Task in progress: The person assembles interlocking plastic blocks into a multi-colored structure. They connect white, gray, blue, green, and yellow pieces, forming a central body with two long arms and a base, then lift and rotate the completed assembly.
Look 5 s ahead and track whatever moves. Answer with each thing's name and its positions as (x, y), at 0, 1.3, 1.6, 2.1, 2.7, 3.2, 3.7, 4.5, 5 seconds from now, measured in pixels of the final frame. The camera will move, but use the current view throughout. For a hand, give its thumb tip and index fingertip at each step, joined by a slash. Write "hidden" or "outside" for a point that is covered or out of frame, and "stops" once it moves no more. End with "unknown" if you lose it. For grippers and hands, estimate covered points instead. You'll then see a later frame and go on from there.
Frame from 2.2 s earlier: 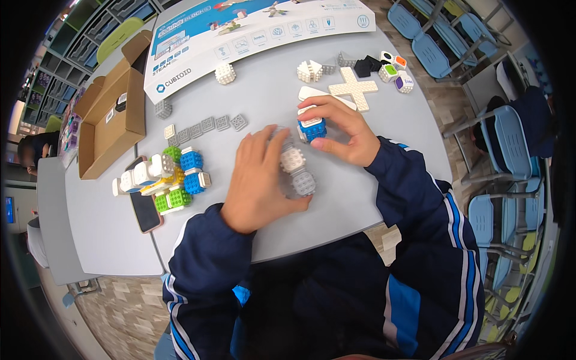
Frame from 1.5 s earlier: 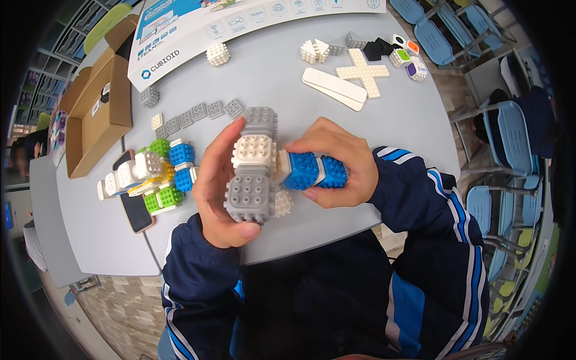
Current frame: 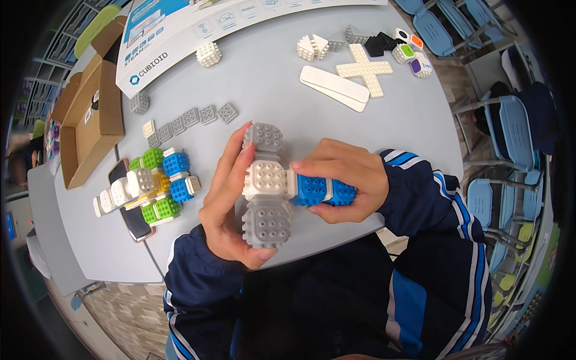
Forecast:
gray-white-gray block row: (266, 181) (322, 181) (314, 172) stops
white-gray-white block row: (279, 210) (279, 210) (279, 210) (279, 210) (268, 201) (275, 197) (270, 196) (273, 196) (278, 194)
blue two-cube block piece: (321, 191) (190, 151) (188, 156) stops
long white flat plate: (335, 84) (335, 84) (335, 85) (335, 86) (328, 79) (332, 84) (285, 193) (284, 193) (277, 192)
left hand: (278, 253)/(252, 144) (326, 204)/(324, 151) (325, 212)/(321, 147) (280, 226)/(245, 140) (279, 232)/(265, 156) (286, 229)/(250, 138) (294, 228)/(242, 140) (295, 235)/(246, 142) (281, 183)/(266, 143)
right hand: (316, 201)/(295, 167) (208, 160)/(176, 139) (224, 147)/(179, 113) (367, 108)/(308, 73) (364, 89)/(299, 71) (360, 100)/(298, 63) (313, 224)/(264, 162) (306, 223)/(262, 158) (305, 185)/(282, 126)

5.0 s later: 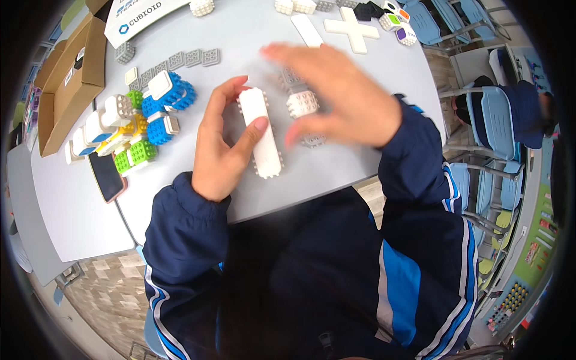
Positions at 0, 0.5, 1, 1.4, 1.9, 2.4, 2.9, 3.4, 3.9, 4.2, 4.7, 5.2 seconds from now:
gray-white-gray block row: (302, 105) (302, 105) (302, 105) (302, 105) (306, 111) (297, 112) (297, 113) (294, 110) (297, 110) (317, 88) (323, 88) (378, 72)
blue two-cube block piece: (171, 91) (171, 91) (171, 91) (171, 91) (171, 91) (171, 91) (171, 91) (171, 91) (171, 91) (171, 91) (171, 91) (191, 73)
long white flat plate: (307, 31) (312, 45) (336, 88) (306, 100) (298, 102) (301, 102) (299, 102) (296, 99) (301, 106) (325, 82) (331, 83) (396, 60)
left hand: (265, 122)/(252, 81) (248, 114)/(236, 80) (255, 103)/(257, 66) (294, 76)/(287, 59) (292, 77)/(287, 63) (293, 76)/(284, 64) (290, 79)/(278, 63) (280, 63)/(273, 63) (278, 63)/(276, 55) (285, 139)/(275, 89) (201, 111)/(162, 76) (190, 87)/(185, 46)
right hand: (291, 123)/(272, 59) (324, 58)/(314, 40) (341, 115)/(347, 86) (305, 131)/(309, 108) (309, 112)/(309, 93) (310, 110)/(306, 88) (306, 107)/(307, 66) (291, 108)/(294, 54) (288, 103)/(281, 57) (322, 91)/(318, 42) (326, 134)/(319, 46) (425, 106)/(346, 32)

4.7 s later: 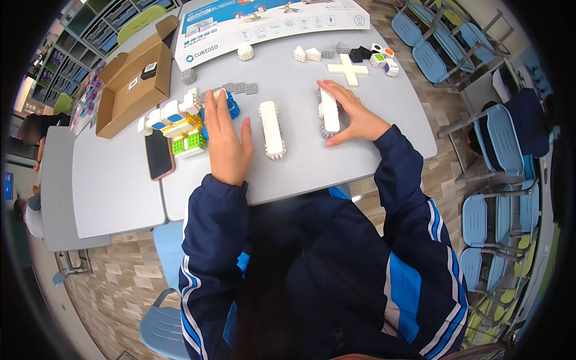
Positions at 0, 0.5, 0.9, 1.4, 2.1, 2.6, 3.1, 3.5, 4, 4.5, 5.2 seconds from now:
gray-white-gray block row: (325, 112) (352, 91) (367, 80) (346, 91) (331, 98) (322, 99) (327, 110) (332, 90) (336, 87) stops
white-gray-white block row: (273, 132) (273, 132) (273, 132) (273, 132) (273, 132) (273, 132) (273, 132) (273, 132) (273, 132) (270, 132) (285, 121)
blue two-cube block piece: (227, 105) (238, 96) (302, 90) (333, 105) (323, 114) (312, 112) (320, 107) (328, 102) stops
blue two-cube block piece: (212, 119) (212, 119) (212, 119) (212, 119) (212, 119) (212, 119) (212, 119) (212, 119) (223, 118) (239, 142) (240, 133)
long white flat plate: (271, 128) (271, 128) (271, 128) (271, 128) (271, 128) (271, 128) (271, 128) (271, 128) (271, 128) (269, 127) (295, 111)
long white flat plate: (329, 108) (362, 81) (376, 73) (359, 91) (343, 95) (331, 98) (327, 98) (342, 83) (344, 78) stops
left hand: (242, 121)/(222, 92) (235, 108)/(235, 79) (314, 108)/(281, 63) (334, 117)/(333, 90) (333, 119)/(326, 80) (333, 131)/(336, 90) (322, 125)/(331, 88) (278, 134)/(256, 90) (238, 142)/(232, 126) (241, 154)/(233, 126) (253, 143)/(233, 116)
right hand: (329, 148)/(321, 83) (383, 104)/(335, 71) (402, 100)/(354, 53) (355, 130)/(345, 66) (334, 133)/(330, 72) (319, 138)/(315, 85) (312, 137)/(311, 86) (330, 124)/(325, 65) (307, 164)/(315, 120) (264, 164)/(259, 128) (296, 129)/(293, 102)

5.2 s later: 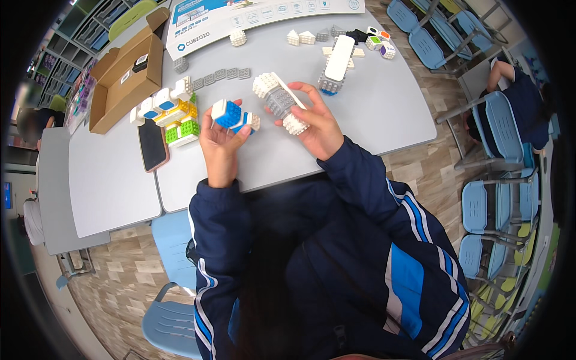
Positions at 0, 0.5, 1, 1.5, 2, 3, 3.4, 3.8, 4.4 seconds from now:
white-gray-white block row: (280, 103) (271, 103) (260, 112) (267, 102) (283, 96) (267, 106) (262, 111) (268, 114) (259, 117)
blue two-cube block piece: (234, 117) (260, 120) (266, 125) (272, 119) (274, 117) (275, 122) (269, 125) hidden hidden
long white flat plate: (290, 93) (279, 97) (267, 106) (273, 94) (281, 82) (270, 97) (268, 103) (265, 109) (257, 112)
left hand: (248, 128)/(226, 101) (274, 126)/(256, 106) (280, 129)/(261, 111) (282, 125)/(264, 109) (284, 123)/(268, 108) (285, 128)/(269, 115) (279, 130)/(264, 119) (258, 140)/(256, 99) (241, 96)/(262, 90)
right hand: (292, 111)/(287, 84) (277, 115)/(275, 86) (268, 117)/(260, 96) (273, 109)/(265, 90) (291, 96)/(282, 80) (273, 113)/(264, 93) (268, 120)/(261, 98) (277, 94)/(278, 76) (257, 92)/(256, 71)

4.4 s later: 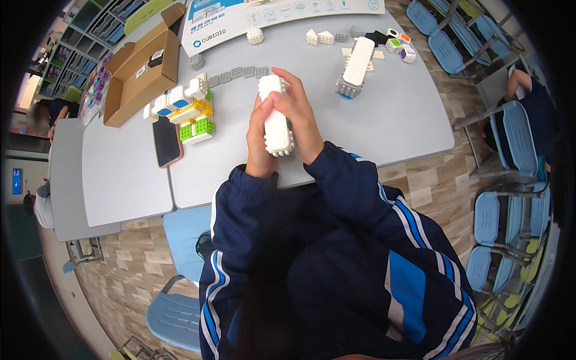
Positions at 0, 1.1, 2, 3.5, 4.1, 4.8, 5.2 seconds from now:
gray-white-gray block row: (352, 71) (352, 71) (347, 72) (371, 43) (241, 33) (306, 21) (303, 27)
white-gray-white block row: (275, 119) (279, 113) (285, 113) (193, 142) (117, 120) (178, 100) (172, 95)
blue two-cube block piece: (346, 93) (346, 93) (339, 94) (345, 70) (229, 67) (300, 45) (298, 50)
blue two-cube block piece: hidden hidden hidden (225, 133) (140, 127) (199, 113) (193, 106)
long white flat plate: (274, 113) (276, 107) (283, 107) (176, 142) (108, 119) (164, 95) (159, 89)
long white flat plate: (358, 61) (358, 61) (352, 62) hidden hidden (309, 7) (306, 15)
green, yellow and white block body: (187, 110) (187, 110) (187, 110) (187, 110) (187, 110) (259, 94) (258, 96)
left hand: (257, 97)/(279, 90) (268, 96)/(299, 104) (275, 96)/(298, 112) (229, 138)/(213, 121) (136, 123)/(139, 114) (200, 108)/(193, 94) (198, 106)/(189, 91)
right hand: (273, 94)/(273, 71) (402, 52)/(387, 46) (354, 53)/(332, 60) (352, 64)/(343, 50) (231, 70)/(233, 45) (304, 56)/(297, 27) (305, 65)/(296, 23)

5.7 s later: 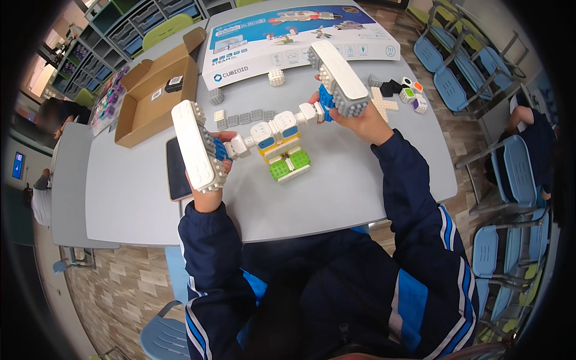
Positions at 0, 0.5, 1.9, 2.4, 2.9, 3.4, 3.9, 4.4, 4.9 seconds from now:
gray-white-gray block row: (335, 83) (332, 85) (325, 87) (319, 78) (318, 85) (312, 82) (318, 80) (329, 93) (332, 94)
white-gray-white block row: (206, 148) (201, 145) (196, 144) (199, 142) (195, 145) (188, 152) (196, 148) (193, 127) (195, 112)
blue two-cube block piece: (325, 103) (325, 105) (319, 107) (323, 105) (315, 109) (320, 117) (321, 109) stops
blue two-cube block piece: (220, 150) (217, 149) (217, 154) (218, 154) (214, 154) (208, 156) (217, 157) (215, 150) (216, 148)
long white flat plate: (193, 145) (186, 142) (181, 139) (187, 140) (181, 140) (174, 148) (181, 145) (183, 118) hidden
long white flat plate: (340, 70) (336, 70) (328, 75) (320, 65) (320, 74) (313, 70) (316, 68) (331, 81) (337, 83)
left hand: (232, 157)/(220, 134) (232, 155)/(210, 127) (237, 162)/(216, 137) (247, 167)/(230, 135) (245, 158)/(224, 148) (243, 156)/(218, 136) (217, 177)/(200, 137) (205, 162)/(225, 146) (200, 157)/(228, 157)
right hand: (328, 115)/(323, 69) (327, 117)/(321, 71) (322, 123)/(321, 76) (314, 133)/(303, 87) (302, 136)/(305, 78) (302, 136)/(306, 85) (324, 122)/(322, 99) (329, 123)/(323, 105) (333, 122)/(323, 103)

